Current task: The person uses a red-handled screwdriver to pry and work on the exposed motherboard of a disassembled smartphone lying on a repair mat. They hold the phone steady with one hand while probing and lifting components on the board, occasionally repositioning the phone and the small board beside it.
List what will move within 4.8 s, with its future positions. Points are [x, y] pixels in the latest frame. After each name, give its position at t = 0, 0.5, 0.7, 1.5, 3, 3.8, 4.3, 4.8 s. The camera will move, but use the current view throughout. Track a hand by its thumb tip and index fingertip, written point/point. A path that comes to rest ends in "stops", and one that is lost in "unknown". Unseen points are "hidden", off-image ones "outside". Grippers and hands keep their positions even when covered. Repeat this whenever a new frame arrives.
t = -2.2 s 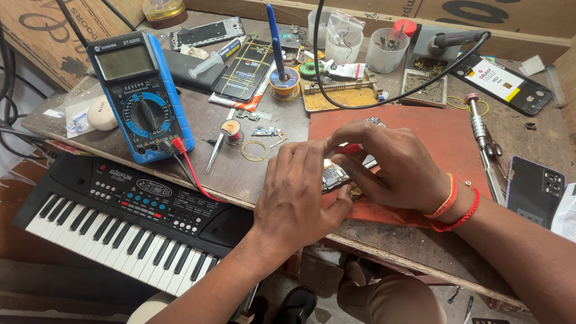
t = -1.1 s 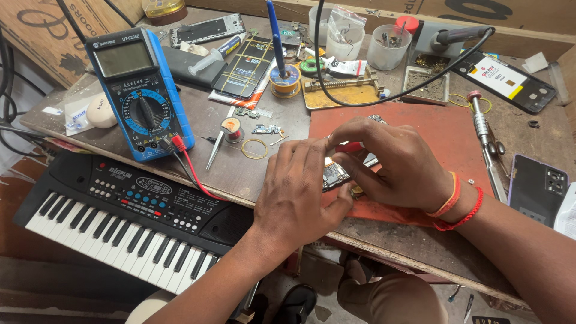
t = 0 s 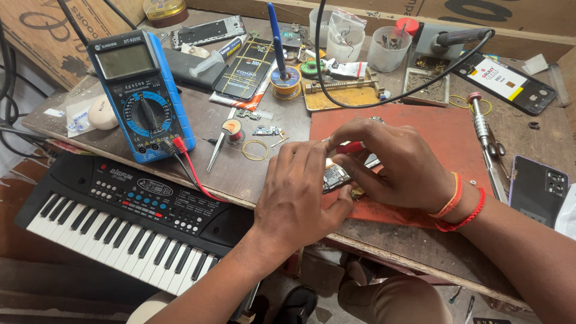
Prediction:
red-handled screwdriver: [350, 148] [350, 148] [349, 148] [351, 147] hidden [383, 111] [395, 113] [395, 113]
disassembled smartphone with exposed motherboard: [348, 163] [349, 164] [348, 163] [347, 163] [342, 160] [350, 153] [341, 161] [342, 152]
left hand: [345, 192]/[329, 145] [346, 191]/[329, 145] [346, 191]/[329, 146] [346, 191]/[328, 148] [344, 189]/[322, 135] [343, 189]/[323, 137] stops
right hand: [341, 161]/[338, 138] [339, 163]/[336, 140] [340, 163]/[336, 139] [340, 163]/[338, 139] [346, 137]/[351, 134] [385, 120]/[377, 101] [340, 151]/[345, 143] [339, 175]/[329, 155]

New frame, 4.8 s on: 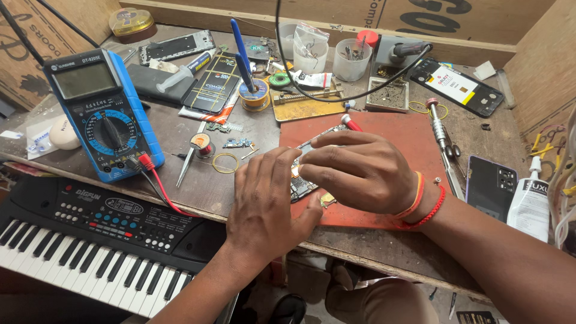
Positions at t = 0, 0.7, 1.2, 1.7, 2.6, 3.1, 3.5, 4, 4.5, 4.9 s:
red-handled screwdriver: [354, 127] [354, 127] [354, 127] [354, 127] [354, 127] [364, 131] [370, 181] [317, 182] [269, 137] hidden
disassembled smartphone with exposed motherboard: [313, 160] [316, 163] [317, 163] [316, 163] [325, 158] [326, 156] [324, 160] [323, 164] stops
left hand: [318, 199]/[295, 151] [318, 198]/[295, 151] [318, 198]/[297, 149] [322, 194]/[296, 149] [318, 195]/[297, 148] [318, 187]/[297, 143] [318, 185]/[297, 143] [311, 192]/[292, 144] [296, 197]/[279, 143] [293, 198]/[278, 145]
right hand: [309, 183]/[296, 165] [305, 161]/[292, 132] [307, 164]/[293, 132] [315, 153]/[317, 151] [363, 119]/[369, 117] [375, 134]/[373, 110] [396, 166]/[371, 153] [363, 157]/[326, 116] [326, 140]/[328, 99] [322, 152]/[333, 121]

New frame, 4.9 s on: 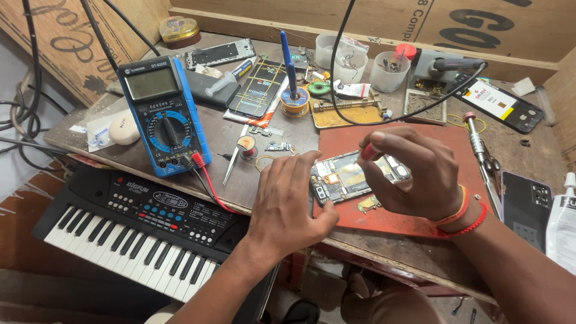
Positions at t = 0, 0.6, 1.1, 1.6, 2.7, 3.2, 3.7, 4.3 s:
red-handled screwdriver: [368, 154] [372, 132] [358, 144] [355, 145] [360, 145] [362, 143] [382, 135] [399, 133]
left hand: [326, 203]/[315, 150] [333, 202]/[315, 149] [319, 202]/[309, 153] [330, 202]/[312, 150] [331, 202]/[312, 152] [332, 203]/[312, 151] [340, 207]/[313, 153] [342, 210]/[314, 155]
right hand: [360, 159]/[379, 131] [375, 150]/[405, 107] [366, 160]/[395, 116] [362, 162]/[390, 120] [367, 160]/[393, 115] [371, 155]/[397, 111] [392, 136]/[432, 102] [417, 133]/[441, 100]

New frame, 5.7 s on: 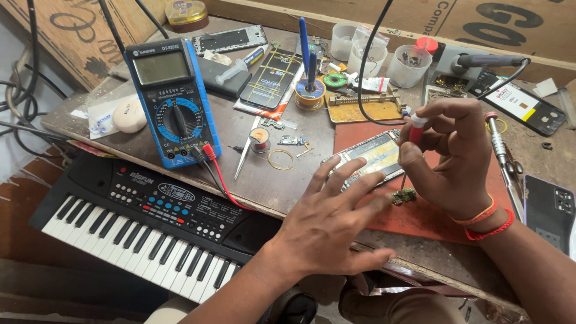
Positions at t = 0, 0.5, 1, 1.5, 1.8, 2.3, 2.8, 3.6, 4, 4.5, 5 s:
red-handled screwdriver: [413, 144] [397, 152] stops
left hand: [392, 256]/[384, 197] [387, 255]/[374, 211] [385, 249]/[373, 219] [386, 244]/[373, 216] stops
right hand: [406, 143]/[427, 118] [392, 159]/[404, 124] stops

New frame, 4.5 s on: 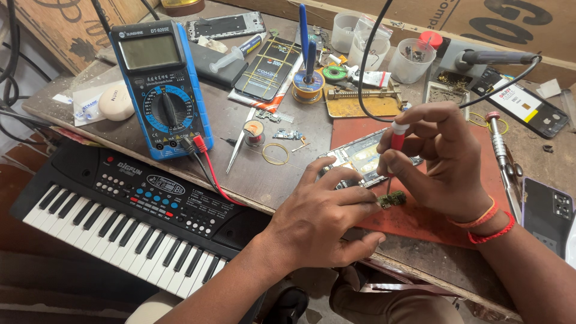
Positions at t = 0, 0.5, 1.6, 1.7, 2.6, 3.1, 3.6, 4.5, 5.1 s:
red-handled screwdriver: [396, 149] [393, 151] [393, 149] [392, 150] [393, 148] [397, 148] [393, 144] [378, 141] [371, 138]
small green circuit board: [389, 200] [389, 200] [388, 200] [388, 200] [388, 201] [387, 201] [389, 199] [382, 195] [378, 195]
left hand: [379, 240]/[372, 218] [378, 240]/[372, 217] [376, 238]/[369, 222] [376, 238]/[370, 217] [375, 237]/[368, 218] [374, 237]/[370, 213] [378, 242]/[376, 201] [370, 238]/[372, 199] [369, 245]/[367, 203]
right hand: [387, 154]/[404, 121] [387, 159]/[402, 124] [387, 156]/[403, 123] [386, 158]/[400, 122] [387, 156]/[401, 121] [388, 152]/[404, 119] [387, 150]/[402, 114] [369, 144]/[382, 114] [362, 142]/[375, 115]

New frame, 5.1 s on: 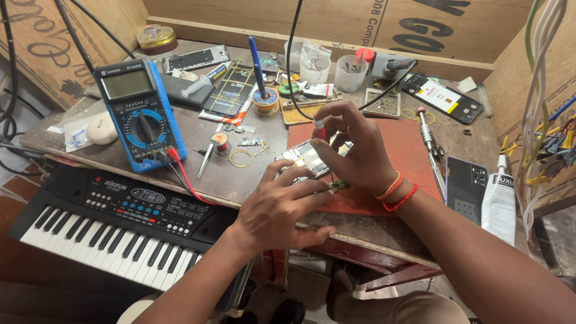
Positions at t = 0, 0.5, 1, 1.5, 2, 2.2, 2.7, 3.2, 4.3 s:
red-handled screwdriver: [321, 138] [326, 135] [336, 129] [336, 128] [346, 132] [342, 132] [338, 133] [328, 139] [325, 140]
right hand: [316, 142]/[321, 118] [319, 138]/[326, 114] [327, 129]/[337, 104] [328, 126]/[340, 102] [339, 128]/[352, 105] [335, 131]/[349, 108] [332, 134]/[343, 110] [324, 153]/[328, 114] [321, 154]/[326, 116]

